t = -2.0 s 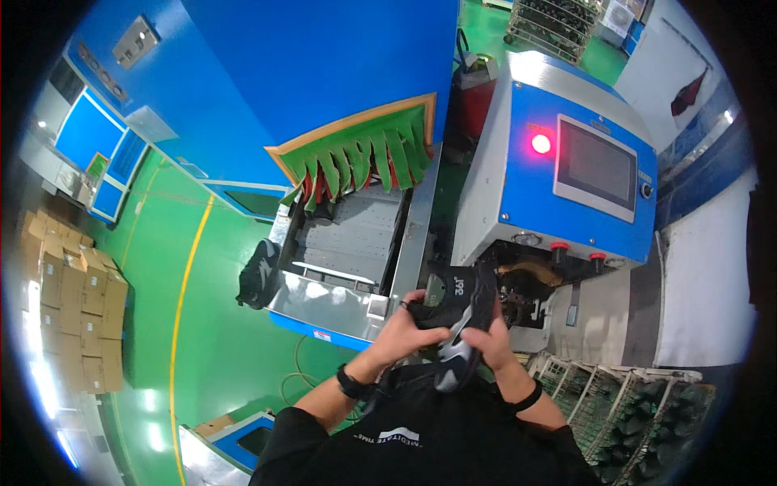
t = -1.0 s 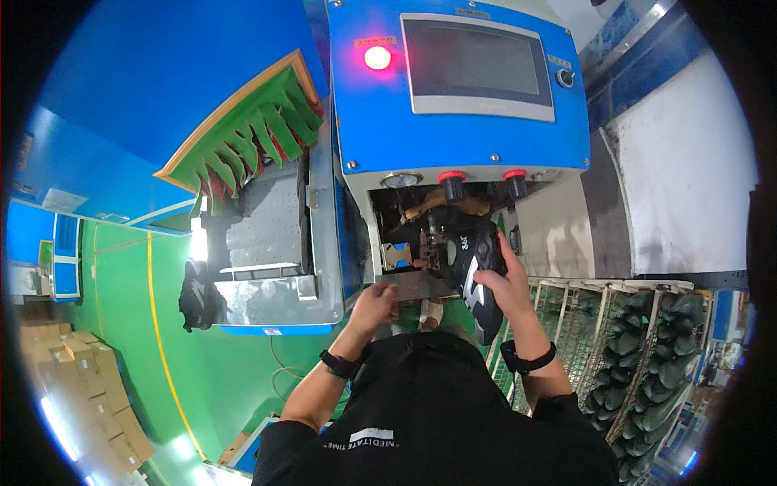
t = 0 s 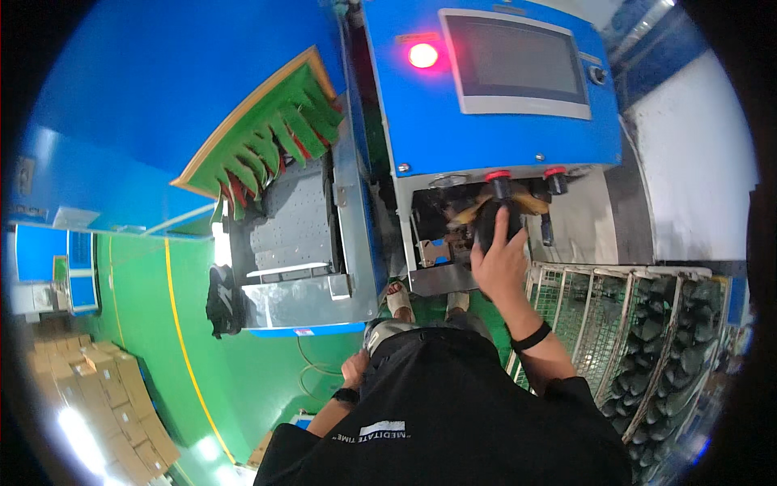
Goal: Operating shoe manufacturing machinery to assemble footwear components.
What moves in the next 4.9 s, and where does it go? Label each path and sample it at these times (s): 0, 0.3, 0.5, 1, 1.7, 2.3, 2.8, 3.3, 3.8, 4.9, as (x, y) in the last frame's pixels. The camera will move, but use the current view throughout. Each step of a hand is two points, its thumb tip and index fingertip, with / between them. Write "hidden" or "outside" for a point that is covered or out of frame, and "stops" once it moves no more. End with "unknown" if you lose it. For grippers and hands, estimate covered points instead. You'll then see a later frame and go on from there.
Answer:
black sneaker with grey stripes: (495, 228) (469, 271) (485, 282) (447, 346) (471, 330) (446, 347) (428, 349) (446, 331) (411, 347) (441, 335)
dark green shoe last: hidden (531, 250) (531, 250) (531, 250) (611, 351) (635, 289) (621, 291) (619, 328) (570, 309) (678, 363)
left hand: (366, 352)/(365, 357) (336, 335)/(338, 336) (371, 284)/(386, 286) (436, 320)/(445, 321) (461, 342)/(451, 319) (447, 348)/(437, 334) (428, 354)/(419, 342) (448, 337)/(439, 322) (415, 355)/(402, 340) (443, 345)/(430, 330)
right hand: (480, 245)/(505, 208) (459, 294)/(472, 261) (471, 307)/(487, 277) (475, 308)/(498, 280) (567, 344)/(575, 352) (596, 274)/(602, 288) (592, 279)/(594, 291) (560, 357)/(552, 364) (512, 324)/(508, 334) (581, 342)/(581, 354)

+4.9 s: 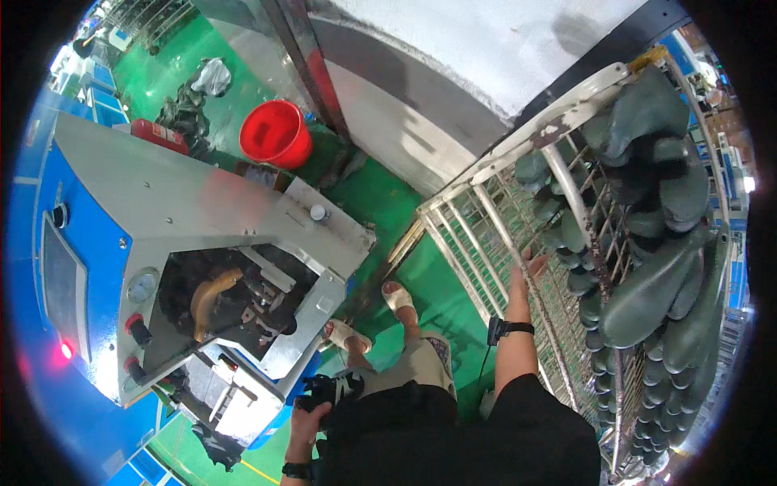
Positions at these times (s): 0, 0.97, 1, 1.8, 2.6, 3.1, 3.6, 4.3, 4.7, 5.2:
black sneaker with grey stripes: (331, 390) (235, 428) (233, 428) (235, 434) stops
black sneaker with grey stripes: hidden hidden hidden (172, 387) (167, 415) (230, 453) (283, 420) (243, 379) (249, 346) (240, 338)
left hand: (330, 405)/(317, 394) (246, 448)/(243, 444) (243, 444)/(241, 442) (183, 376)/(186, 387) (166, 411)/(164, 411) (237, 457)/(218, 429) (287, 418)/(295, 379) (268, 398)/(276, 406) (276, 361)/(282, 365) (269, 364)/(279, 368)
right hand: (529, 249)/(541, 257) (336, 299)/(329, 289) (294, 323)/(283, 311) (138, 381)/(110, 360) (130, 378)/(106, 359) (261, 453)/(210, 410) (296, 387)/(289, 360) (264, 356)/(232, 302) (253, 330)/(222, 296) (246, 325)/(212, 296)

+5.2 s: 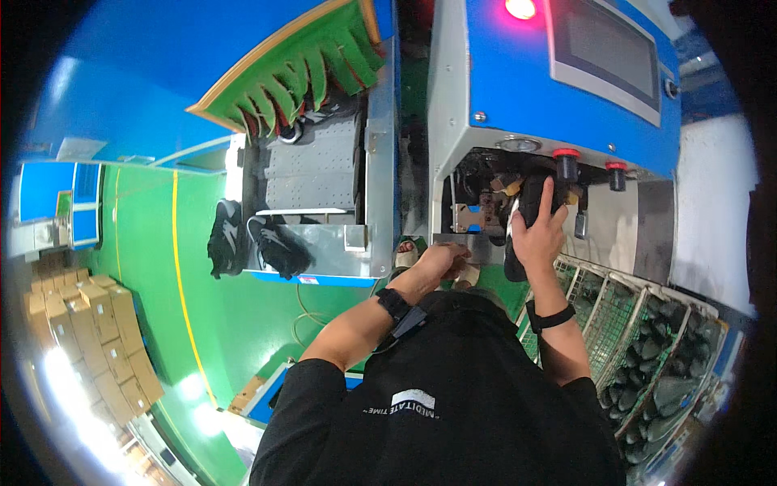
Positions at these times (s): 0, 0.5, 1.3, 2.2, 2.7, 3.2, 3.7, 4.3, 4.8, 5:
black sneaker with grey stripes: (278, 247) (278, 247) (278, 247) (278, 247) (280, 303) outside outside hidden hidden hidden
black sneaker with grey stripes: (529, 221) (501, 316) (492, 307) (315, 246) (295, 300) outside outside hidden hidden hidden
black sneaker with grey stripes: hidden hidden hidden (334, 127) (334, 127) (334, 127) (334, 127) (336, 136) (438, 251) (472, 270)
dark green shoe last: hidden (528, 242) (582, 322) hidden hidden hidden hidden hidden hidden hidden
dark green shoe last: hidden hidden hidden hidden hidden hidden hidden hidden (390, 218) (427, 241)
left hand: (464, 245)/(468, 255) (487, 273)/(495, 299) (443, 293)/(437, 290) (316, 274)/(307, 269) (311, 316)/(304, 316) outside (312, 296)/(302, 287) (335, 151)/(323, 128) (416, 247)/(382, 211) (449, 272)/(437, 251)
right hand: (522, 214)/(551, 180) (503, 338)/(519, 308) (568, 327)/(577, 330) (528, 293)/(533, 279) (501, 230)/(499, 213) (462, 215)/(455, 205) (476, 105)/(497, 55) (482, 129)/(515, 87) (441, 269)/(459, 197) (470, 287)/(480, 217)

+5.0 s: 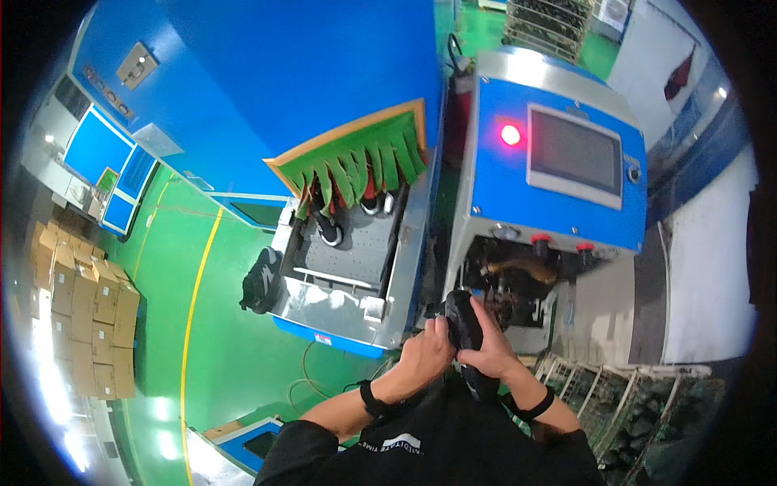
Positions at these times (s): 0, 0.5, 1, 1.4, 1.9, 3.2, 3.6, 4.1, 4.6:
black sneaker with grey stripes: (466, 338) (521, 373) (533, 316) (514, 302) (524, 291) (471, 386) (421, 356) (444, 366) (410, 378)
dark green shoe last: (432, 310) (488, 360) hidden hidden hidden (507, 323) (502, 307) (577, 440) hidden
left hand: (447, 340)/(440, 321) (490, 406)/(487, 401) (444, 353)/(444, 359) (421, 364)/(417, 363) (418, 356)/(415, 351) (480, 362)/(478, 374) (416, 334)/(420, 338) (440, 373)/(435, 360) (400, 377)/(394, 365)
right hand: (462, 351)/(477, 296) (531, 375)/(528, 340) (525, 324)/(545, 283) (504, 309)/(531, 272) (500, 307)/(533, 281) (482, 396)/(508, 368) (488, 329)/(513, 309) (570, 433)/(574, 445) (569, 407)/(570, 407)

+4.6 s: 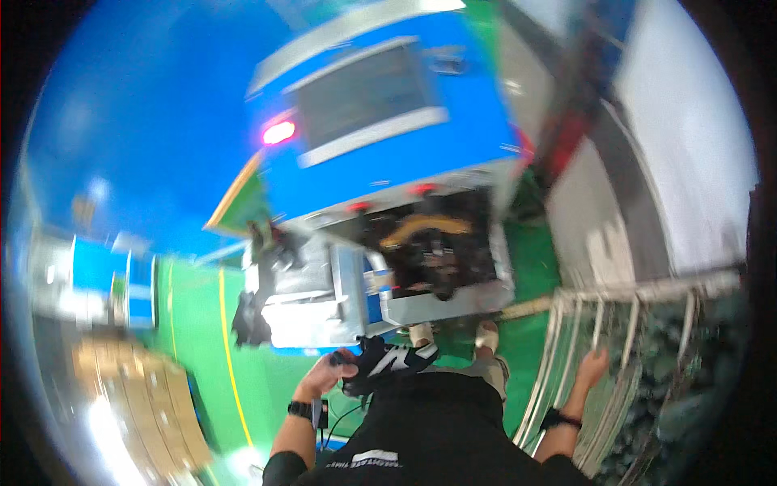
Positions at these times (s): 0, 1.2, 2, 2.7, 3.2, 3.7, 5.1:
black sneaker with grey stripes: (386, 362) (303, 315) stops
black sneaker with grey stripes: hidden (304, 239) (382, 317) (478, 299) (467, 273) (466, 261) (442, 362)
dark green shoe last: hidden hidden (352, 298) hidden hidden hidden (587, 414)
left hand: (360, 363)/(359, 353) (315, 246)/(304, 247) (354, 333)/(373, 297) (422, 328)/(420, 336) (433, 307)/(436, 311) (427, 308)/(432, 315) (424, 350)/(425, 350)
right hand: (602, 354)/(605, 354) (341, 220)/(340, 182) (382, 317)/(385, 269) (476, 302)/(495, 251) (459, 264)/(460, 221) (453, 268)/(464, 232) (583, 409)/(595, 411)

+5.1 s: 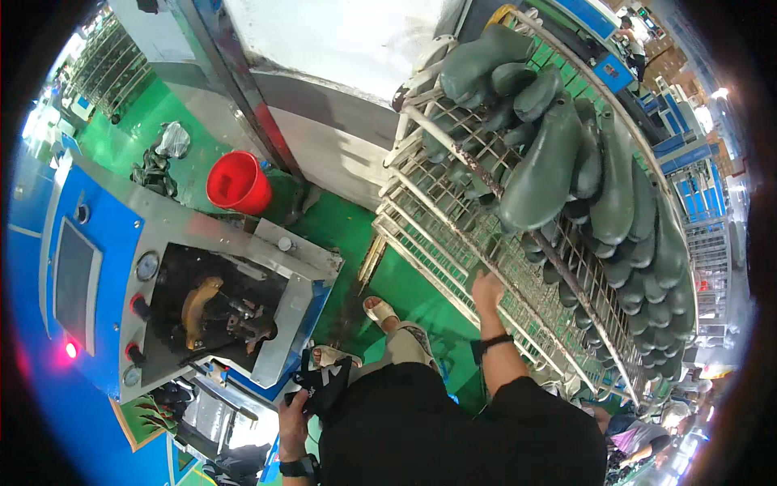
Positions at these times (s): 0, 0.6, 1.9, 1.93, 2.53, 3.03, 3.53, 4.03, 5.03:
black sneaker with grey stripes: (246, 462) (246, 462) outside outside hidden hidden hidden hidden hidden
black sneaker with grey stripes: (323, 384) (290, 423) outside outside hidden hidden hidden hidden hidden
black sneaker with grey stripes: (174, 382) (174, 382) (174, 382) (174, 382) (174, 382) (170, 388) (174, 420) (207, 417) (245, 361)
left hand: (302, 392)/(305, 390) (284, 444)/(288, 441) outside outside (211, 387)/(213, 386) (176, 370)/(178, 383) (191, 419)/(190, 415) (239, 404)/(211, 402) (272, 380)/(282, 382)
right hand: (474, 277)/(485, 266) (456, 251)/(461, 241) (279, 355)/(272, 354) (273, 361)/(267, 361) (127, 366)/(105, 352) (142, 371)/(118, 363) (136, 376)/(116, 362) (237, 398)/(207, 352) (279, 346)/(256, 300)

